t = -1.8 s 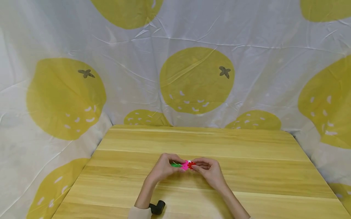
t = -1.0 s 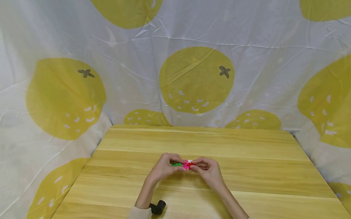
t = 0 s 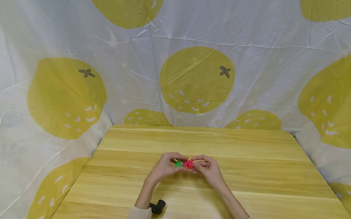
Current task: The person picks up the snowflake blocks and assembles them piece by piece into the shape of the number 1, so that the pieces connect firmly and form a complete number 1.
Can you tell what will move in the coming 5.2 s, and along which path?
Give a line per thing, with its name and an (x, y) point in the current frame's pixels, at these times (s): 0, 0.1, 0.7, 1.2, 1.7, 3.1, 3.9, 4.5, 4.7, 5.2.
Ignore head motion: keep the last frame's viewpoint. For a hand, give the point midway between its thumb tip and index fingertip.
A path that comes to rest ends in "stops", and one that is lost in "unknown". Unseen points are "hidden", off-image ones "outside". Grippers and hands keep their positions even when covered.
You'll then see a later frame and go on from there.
multicolored snowflake block chain: (179, 164) (178, 164) (175, 162) (166, 160) (165, 160) (171, 161) (172, 162) stops
red snowflake block: (189, 164) (189, 164) (187, 163) (178, 160) (177, 160) (183, 162) (185, 164) stops
left hand: (185, 165) (185, 165) (184, 164) (175, 162) (174, 161) (180, 164) (181, 165) (181, 166) stops
right hand: (189, 162) (189, 162) (187, 162) (186, 161) (181, 162) (185, 165) (188, 163) (187, 164) stops

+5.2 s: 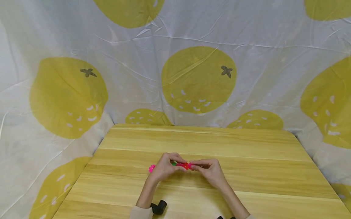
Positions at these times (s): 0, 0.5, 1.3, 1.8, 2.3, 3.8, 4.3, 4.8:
red snowflake block: (186, 166) (185, 165) (185, 163) (179, 160) (176, 160) (179, 162) stops
pink snowflake block: (190, 165) (190, 166) (190, 164) (186, 161) (183, 161) (185, 162) stops
left hand: (184, 167) (183, 167) (187, 165) (182, 162) (179, 162) (181, 164) stops
right hand: (188, 166) (187, 165) (189, 163) (193, 159) (192, 163) stops

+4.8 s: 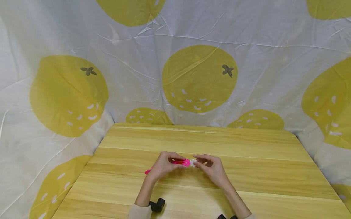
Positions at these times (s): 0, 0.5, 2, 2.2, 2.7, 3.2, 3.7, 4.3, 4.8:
multicolored snowflake block chain: (174, 162) (174, 162) (175, 161) (175, 162) (180, 165) (176, 172) (183, 174) (190, 176) (194, 175)
red snowflake block: (180, 162) (180, 161) (181, 162) (181, 162) (185, 163) (186, 159) (187, 156) (190, 158) (194, 160)
pink snowflake block: (186, 163) (186, 163) (186, 164) (187, 164) (190, 162) (189, 155) (188, 151) (190, 154) (194, 155)
white snowflake block: (192, 163) (192, 163) (191, 163) (191, 163) (195, 161) (194, 150) (190, 145) (191, 148) (194, 149)
left hand: (182, 164) (183, 164) (183, 165) (183, 165) (185, 161) (183, 154) (184, 152) (187, 156) (189, 157)
right hand: (191, 162) (190, 162) (188, 163) (188, 163) (192, 160) (193, 155) (183, 163) (187, 165) (191, 164)

